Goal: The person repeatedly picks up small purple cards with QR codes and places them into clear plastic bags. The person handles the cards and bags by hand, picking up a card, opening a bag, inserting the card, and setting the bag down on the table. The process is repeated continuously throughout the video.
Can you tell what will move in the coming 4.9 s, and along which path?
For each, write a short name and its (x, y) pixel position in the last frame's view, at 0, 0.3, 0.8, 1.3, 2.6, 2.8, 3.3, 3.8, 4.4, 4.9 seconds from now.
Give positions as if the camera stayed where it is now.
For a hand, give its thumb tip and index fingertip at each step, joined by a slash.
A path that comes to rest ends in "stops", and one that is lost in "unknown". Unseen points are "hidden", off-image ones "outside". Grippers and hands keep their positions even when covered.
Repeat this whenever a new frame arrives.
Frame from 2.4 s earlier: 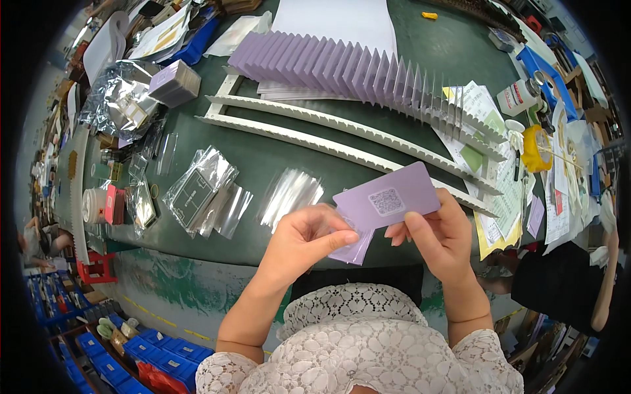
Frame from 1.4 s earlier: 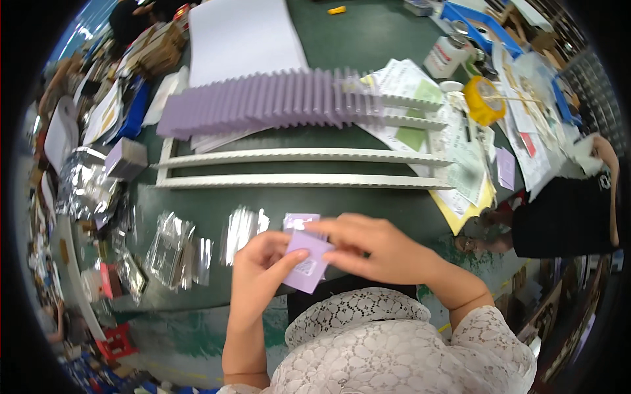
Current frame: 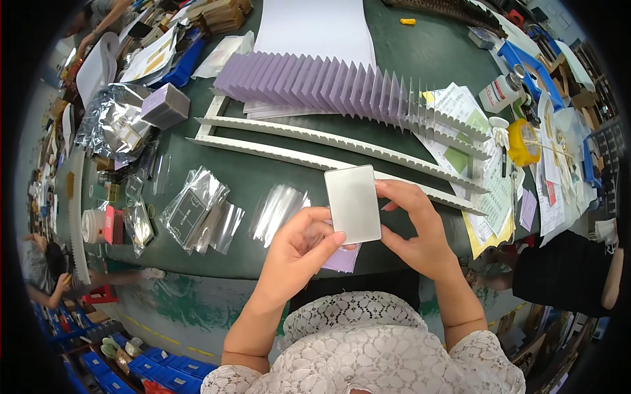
purple QR code card: (353, 205) (353, 203) (367, 191) (366, 190) (341, 243) (343, 243) (345, 250) stops
purple QR code card: hidden hidden hidden hidden hidden hidden (436, 113) (422, 110) (400, 149) (392, 192)
white cloth wad: (500, 136) (500, 136) (500, 136) (500, 136) (500, 136) (500, 136) (500, 136) (500, 98) (518, 76) (406, 200)
clear plastic bag: hidden hidden (295, 221) (309, 229) (340, 245) (343, 244) (345, 250) stops
clear plastic bag: hidden hidden hidden hidden hidden hidden (318, 210) (426, 118) (339, 140) hidden
left hand: (342, 235)/(342, 215) (337, 232)/(340, 212) (283, 198)/(305, 200) (308, 212)/(318, 215) (336, 234)/(332, 229) (330, 224)/(329, 220) (325, 208)/(328, 203) (415, 120)/(404, 116) (366, 149)/(374, 154) (359, 195)/(371, 193)
right hand: (381, 227)/(378, 188) (378, 226)/(372, 196) (395, 204)/(381, 200) (393, 205)/(380, 198) (361, 256)/(345, 216) (381, 240)/(372, 205) (521, 168)/(525, 166) (498, 105)/(507, 100) (516, 71)/(522, 79) (411, 221)/(416, 205)

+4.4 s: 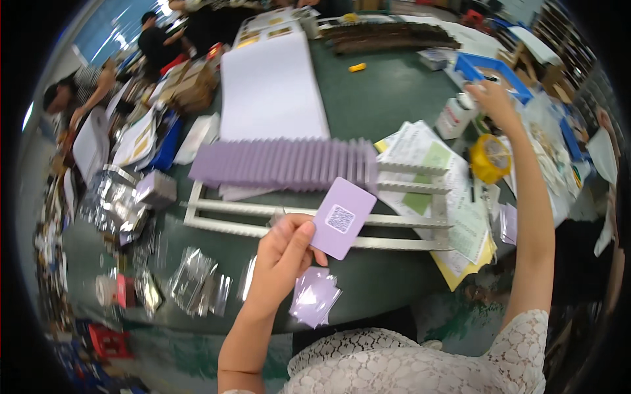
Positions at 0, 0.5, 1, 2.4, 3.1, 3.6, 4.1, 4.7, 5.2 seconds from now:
purple QR code card: (341, 218) (337, 258) (331, 271) (332, 278) (315, 254) (325, 250) (340, 257) (343, 280) (319, 281)
white cloth wad: (471, 91) (342, 267) (353, 244) (349, 258) (473, 160) (453, 184) stops
clear plastic bag: (286, 222) hidden hidden hidden hidden hidden (285, 295) (310, 300) (307, 308)
left hand: (309, 226)/(321, 226) (307, 266)/(321, 261) (297, 275)/(316, 272) (297, 278)/(313, 274) (281, 264)/(298, 261) (302, 272)/(316, 265) (282, 282)/(296, 274) (308, 305)/(307, 301) (308, 297)/(309, 296)
right hand: (468, 86)/(478, 91) (354, 282)/(352, 269) (366, 249)/(365, 237) (360, 268)/(359, 255) (472, 157)/(476, 154) (387, 257)/(384, 241) (366, 255)/(367, 259) (367, 264)/(363, 261) (340, 270)/(334, 252)

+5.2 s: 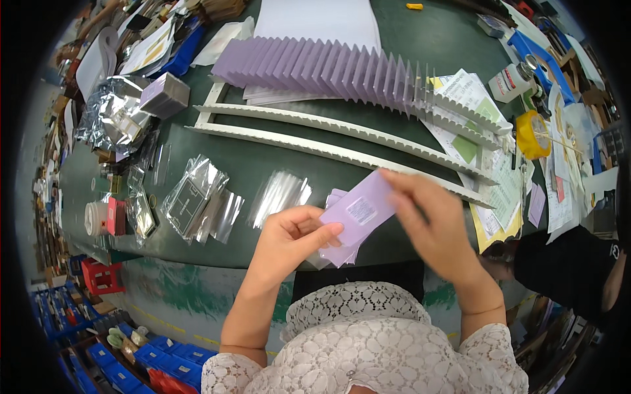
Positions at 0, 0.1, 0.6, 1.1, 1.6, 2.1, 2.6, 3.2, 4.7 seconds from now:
purple QR code card: (360, 210) (341, 239) (342, 232) (342, 232) (342, 232) (342, 232) (342, 232) (342, 232) hidden
purple QR code card: (434, 91) (434, 91) (434, 91) (442, 95) (409, 183) (417, 170) (402, 161) (423, 176) (345, 238)
clear plastic bag: (333, 242) (339, 241) (342, 233) (342, 233) (342, 233) (342, 233) (342, 233) hidden hidden
clear plastic bag: hidden hidden hidden (280, 196) (256, 173) (338, 215) (329, 213) (337, 233) (345, 238)
bunch of clear plastic bags: (280, 197) (280, 197) (280, 197) (280, 197) (280, 197) (280, 197) (280, 197) (280, 197) (247, 213)
left hand: (340, 228)/(340, 227) (344, 231)/(344, 228) (275, 203)/(258, 185) (271, 199)/(266, 196) (262, 188)/(259, 173) (336, 215)/(344, 213) (324, 224)/(326, 191) (339, 240)/(330, 241) (266, 236)/(263, 232)
right hand: (392, 199)/(388, 176) (365, 238)/(351, 215) (403, 191)/(403, 164) (437, 125)/(440, 59) (399, 227)/(421, 168) (434, 185)/(420, 193) (425, 176)/(408, 194) (437, 201)/(422, 207) (302, 212)/(296, 206)

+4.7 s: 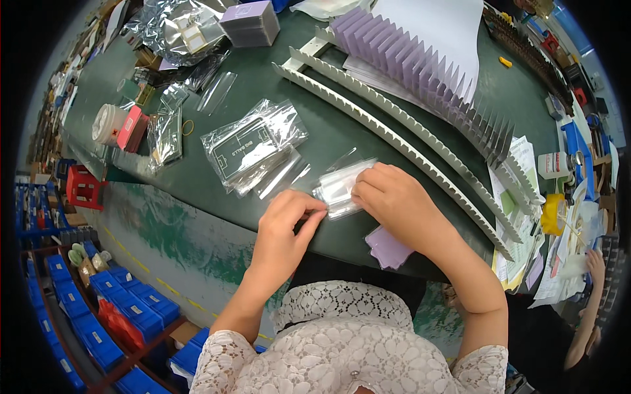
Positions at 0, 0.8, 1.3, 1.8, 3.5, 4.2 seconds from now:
purple QR code card: hidden hidden (518, 175) (452, 208) (440, 219) (407, 241)
bunch of clear plastic bags: (344, 187) (402, 213) (412, 219) (434, 221) (412, 220) (393, 203)
left hand: (321, 213)/(320, 208) (386, 183)/(401, 190) (409, 213)/(408, 214) (425, 218)/(423, 223) (412, 230)/(400, 225) (401, 207)/(390, 204)
right hand: (364, 203)/(363, 195) (428, 212)/(423, 198) (498, 202)/(529, 156) (457, 238)/(471, 212) (456, 208)/(459, 188) (415, 251)/(425, 205)

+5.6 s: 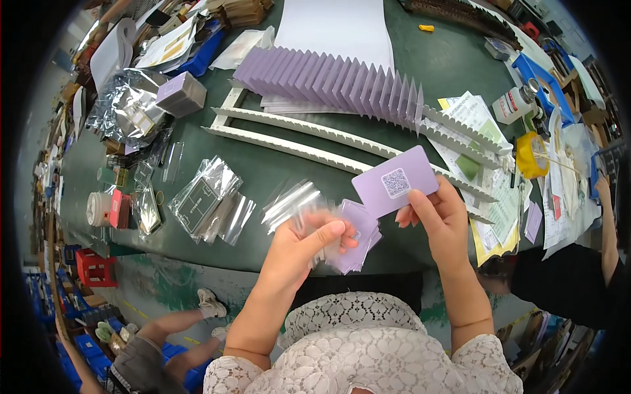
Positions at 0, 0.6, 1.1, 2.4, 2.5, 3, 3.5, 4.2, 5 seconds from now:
purple QR code card: (395, 182) (373, 203) (345, 243) (350, 241) (350, 241) (350, 241) hidden hidden hidden
purple QR code card: (420, 108) (420, 108) (420, 108) (381, 199) (388, 197) (375, 204) (345, 243) (351, 236) (351, 236)
purple QR code card: hidden hidden hidden (412, 103) (412, 103) (412, 103) (412, 103) (415, 116) (402, 184)
bunch of clear plastic bags: (320, 230) (319, 229) (308, 215) (309, 219) (311, 219) (319, 237) (309, 219) (301, 221) (307, 216)
left hand: (339, 223)/(343, 224) (344, 228)/(342, 227) (341, 222)/(332, 216) (324, 207)/(333, 202) (330, 218)/(335, 219) (343, 230)/(341, 229) (341, 230)/(333, 228) (325, 221)/(327, 211) (326, 210)/(339, 208)
right hand: (414, 194)/(408, 191) (392, 212)/(386, 203) (367, 245)/(357, 207) (397, 218)/(392, 197) (403, 211)/(401, 202) (396, 211)/(391, 207) (365, 246)/(356, 207) (410, 152)/(414, 84) (405, 204)/(403, 196)

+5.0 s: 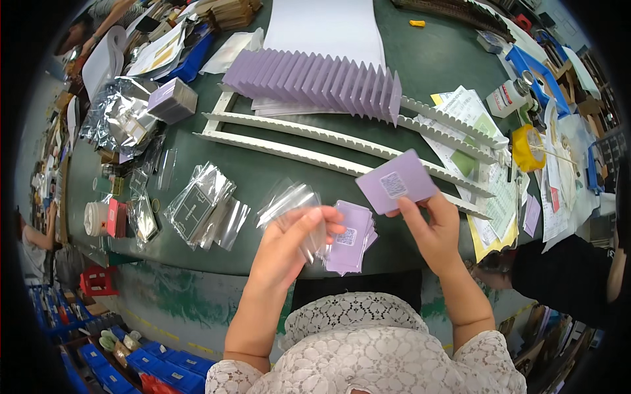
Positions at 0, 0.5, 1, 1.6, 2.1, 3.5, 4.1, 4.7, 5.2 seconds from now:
purple QR code card: (395, 183) (367, 202) (338, 247) (346, 234) (346, 234) hidden hidden hidden hidden
purple QR code card: (395, 98) (395, 98) (395, 98) (395, 94) (367, 200) (341, 240) (349, 237) (349, 237) hidden
purple QR code card: hidden hidden hidden hidden (385, 94) (385, 94) (386, 90) (362, 203) (346, 231)
bunch of clear plastic bags: (301, 219) (316, 238) (304, 218) (294, 222) (320, 218) (310, 221) (295, 220) (311, 220) (303, 209)
left hand: (319, 212)/(332, 210) (348, 239)/(348, 231) (337, 229)/(327, 226) (312, 215)/(320, 208) (345, 225)/(347, 215) (347, 232)/(339, 226) (314, 218)/(313, 215) (344, 229)/(343, 214) (331, 213)/(341, 210)
right hand: (399, 203)/(397, 195) (376, 220)/(381, 215) (362, 245)/(352, 221) (389, 123)/(388, 68) (382, 232)/(378, 190) (364, 245)/(348, 214) (383, 124)/(382, 60) (377, 229)/(373, 185) (361, 261)/(369, 243)

